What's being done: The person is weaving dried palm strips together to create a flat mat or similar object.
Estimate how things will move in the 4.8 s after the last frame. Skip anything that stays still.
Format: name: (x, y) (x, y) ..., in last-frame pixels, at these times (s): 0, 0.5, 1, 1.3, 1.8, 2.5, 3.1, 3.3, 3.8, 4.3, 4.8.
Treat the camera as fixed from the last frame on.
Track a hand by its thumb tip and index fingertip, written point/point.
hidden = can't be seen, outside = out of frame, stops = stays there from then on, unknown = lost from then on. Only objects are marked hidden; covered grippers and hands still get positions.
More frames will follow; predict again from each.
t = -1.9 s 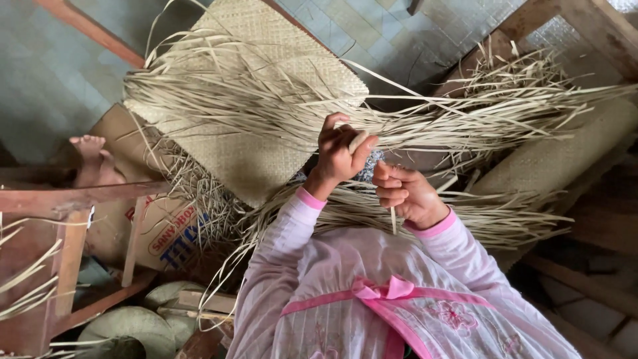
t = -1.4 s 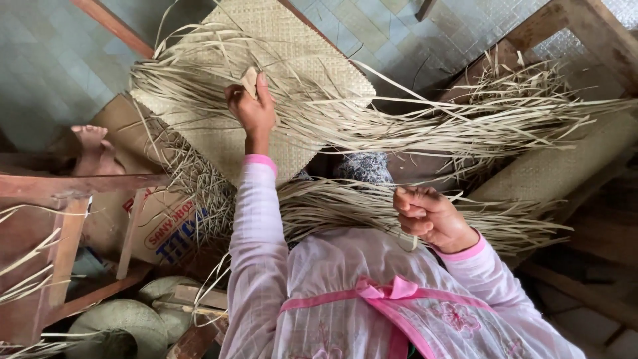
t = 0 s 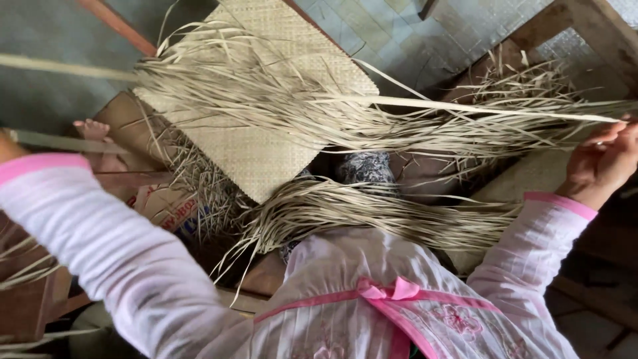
small flat wooden scraper: hidden (157, 47) (375, 142) (615, 349) (440, 254) (388, 210) (374, 198) (359, 199) (182, 219) (106, 229) (233, 168)
dried palm strip: (319, 97) (374, 97) (479, 114) hidden hidden hidden hidden hidden hidden hidden hidden
dried palm strip: hidden hidden hidden hidden hidden (382, 187) (387, 187) (390, 186) (380, 199) (347, 222) (315, 150)
right hand: (633, 123)/(635, 118) (549, 120)/(554, 118) (526, 116)/(524, 126) (457, 152)/(459, 152) (444, 150)/(446, 143) (402, 187)/(401, 183) (401, 186)/(394, 186) (445, 172)/(434, 173) (613, 177)/(603, 183) (584, 130)/(577, 124) (385, 151)/(381, 154)

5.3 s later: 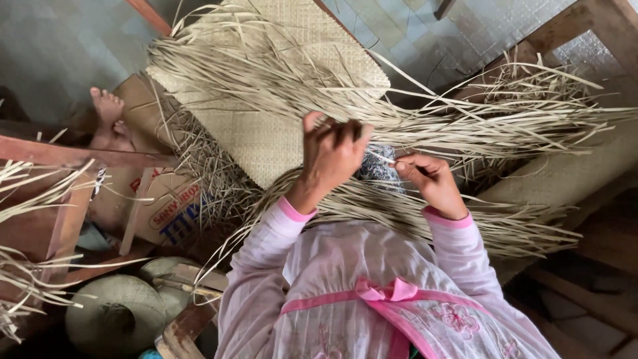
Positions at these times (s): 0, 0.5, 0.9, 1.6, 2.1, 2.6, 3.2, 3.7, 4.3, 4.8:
small flat wooden scraper: (354, 133) (367, 134) (342, 133) (307, 89) (391, 144) (334, 93) (401, 165) (384, 128) (347, 135) (357, 115)
dried palm strip: (381, 158) (368, 164) (366, 145) (344, 145) (391, 158) (358, 146) (395, 169) (384, 153) (377, 149) (371, 152)
left hand: (367, 125)/(359, 130) (370, 129)/(362, 131) (356, 128)/(359, 140) (331, 84)/(322, 95) (407, 144)/(389, 143) (351, 90)/(343, 96) (413, 159)/(404, 156) (395, 122)/(386, 127) (369, 128)/(363, 127) (379, 114)/(363, 119)
right hand: (396, 167)/(391, 168) (371, 170)/(367, 163) (373, 153)/(371, 157) (374, 179)/(369, 185) (379, 163)/(383, 177) (381, 174)/(378, 183) (404, 168)/(399, 180) (385, 162)/(384, 173) (395, 158)/(392, 172) (384, 169)/(379, 181)

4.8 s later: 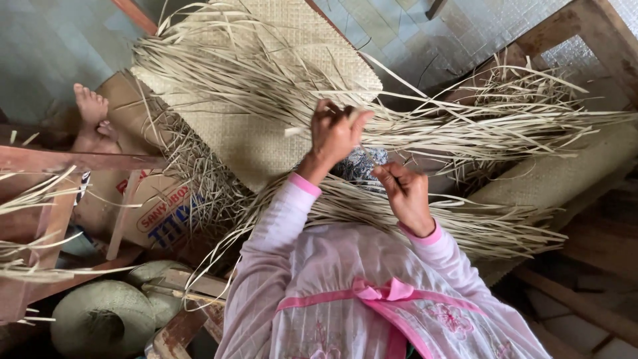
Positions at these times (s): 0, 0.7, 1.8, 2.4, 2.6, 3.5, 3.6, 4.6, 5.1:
small flat wooden scraper: (351, 115) (341, 143) (319, 120) hidden hidden (344, 129) (354, 135) (280, 88) (333, 165)
dried palm strip: (365, 152) (381, 146) (407, 93) (462, 127) (411, 138) (363, 149) (368, 149) (345, 145) (362, 147)
left hand: (373, 114)/(357, 119) (362, 136)/(360, 143) (332, 89)/(332, 101) (389, 165)/(387, 159) (171, 108)/(178, 127) (364, 124)/(346, 136) (373, 129)/(355, 143) (298, 74)/(286, 88) (343, 120)/(346, 139)
right hand: (378, 169)/(374, 181) (406, 149)/(402, 153) (433, 137)/(429, 140) (553, 93)/(550, 84) (611, 126)/(636, 111) (379, 155)/(379, 153) (375, 154)/(375, 153) (400, 186)/(399, 185) (384, 155)/(380, 158)

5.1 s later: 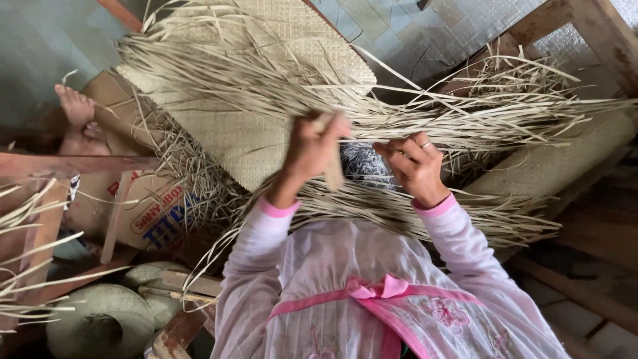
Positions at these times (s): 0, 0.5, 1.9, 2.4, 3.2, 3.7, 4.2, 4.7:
small flat wooden scraper: (330, 160) (384, 134) (340, 116) (232, 81) (384, 145) (284, 97) (263, 97) (358, 116)
dried palm strip: (359, 141) (389, 156) (356, 150) (334, 140) (388, 158) (359, 147) (397, 141) (393, 130)
left hand: (339, 113)/(343, 132) (400, 128)/(382, 141) (356, 105)/(341, 127) (250, 70)/(237, 87) (407, 145)/(388, 144) (306, 83)/(290, 94) (278, 77)/(276, 101) (372, 110)/(352, 126)
right hand: (382, 148)/(377, 151) (380, 159)/(387, 162) (370, 160)/(368, 164) (420, 171)/(416, 177) (387, 169)/(385, 172) (424, 188)/(419, 190) (527, 181)/(526, 174) (402, 142)/(432, 102)

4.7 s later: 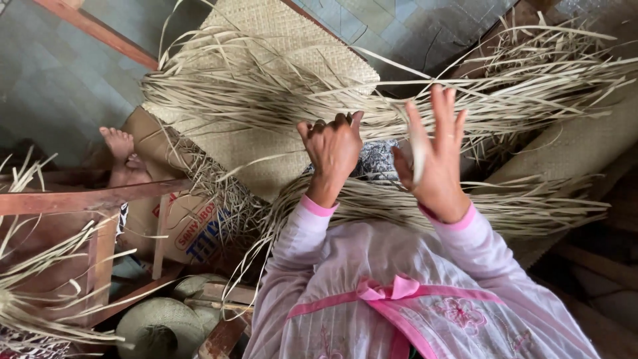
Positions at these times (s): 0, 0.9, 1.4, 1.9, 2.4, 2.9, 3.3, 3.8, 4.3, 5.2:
small flat wooden scraper: (349, 119) (352, 123) (342, 117) (358, 122) (263, 98) (361, 161) (377, 133) (374, 129) (276, 107) (315, 103)
dried palm strip: (384, 128) (379, 162) (401, 167) (368, 146) (354, 142) (384, 143) (387, 151) (383, 155) (378, 144) (363, 148)
left hand: (361, 110)/(346, 129) (358, 119)/(346, 136) (351, 109)/(342, 128) (374, 114)/(358, 126) (277, 83)/(270, 97) (385, 112)/(364, 147) (395, 127)/(378, 143) (392, 115)/(376, 140) (287, 95)/(286, 120) (328, 95)/(317, 112)
right hand: (395, 139)/(413, 96) (379, 171)/(369, 147) (469, 194)/(465, 170) (368, 155)/(371, 160) (428, 172)/(425, 174) (390, 148)/(389, 152) (383, 159)/(387, 150) (390, 166)/(389, 163) (480, 164)/(479, 158) (397, 171)/(393, 174)

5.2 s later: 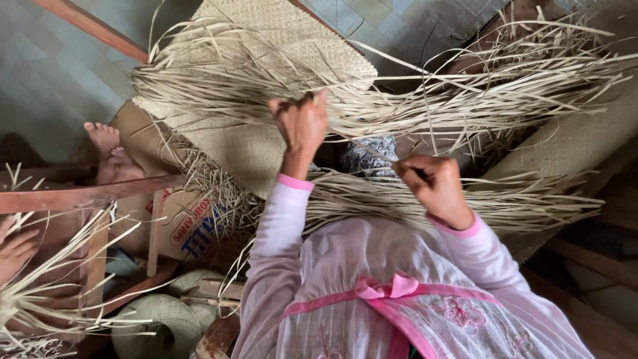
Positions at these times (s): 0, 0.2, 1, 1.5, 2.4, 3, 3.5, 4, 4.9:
small flat wooden scraper: (315, 99) (262, 91) (337, 105) (305, 128) (314, 102) (328, 108) (347, 111) (280, 88) (380, 127)
dried palm strip: (364, 146) (356, 139) (373, 149) (366, 122) (389, 134) (376, 133) (359, 144) (351, 144) (388, 151)
left hand: (328, 90)/(317, 107) (278, 81)/(269, 95) (354, 96)/(344, 112) (313, 88)/(311, 102) (322, 94)/(320, 124) (341, 103)/(331, 120) (361, 105)/(346, 119) (292, 75)/(285, 90) (400, 113)/(379, 128)
right hand: (399, 170)/(394, 172) (442, 167)/(435, 171) (404, 173)/(402, 174) (421, 136)/(409, 135) (448, 132)/(464, 156) (404, 159)/(405, 132) (365, 159)/(365, 160) (401, 178)/(400, 180) (391, 160)/(394, 164)

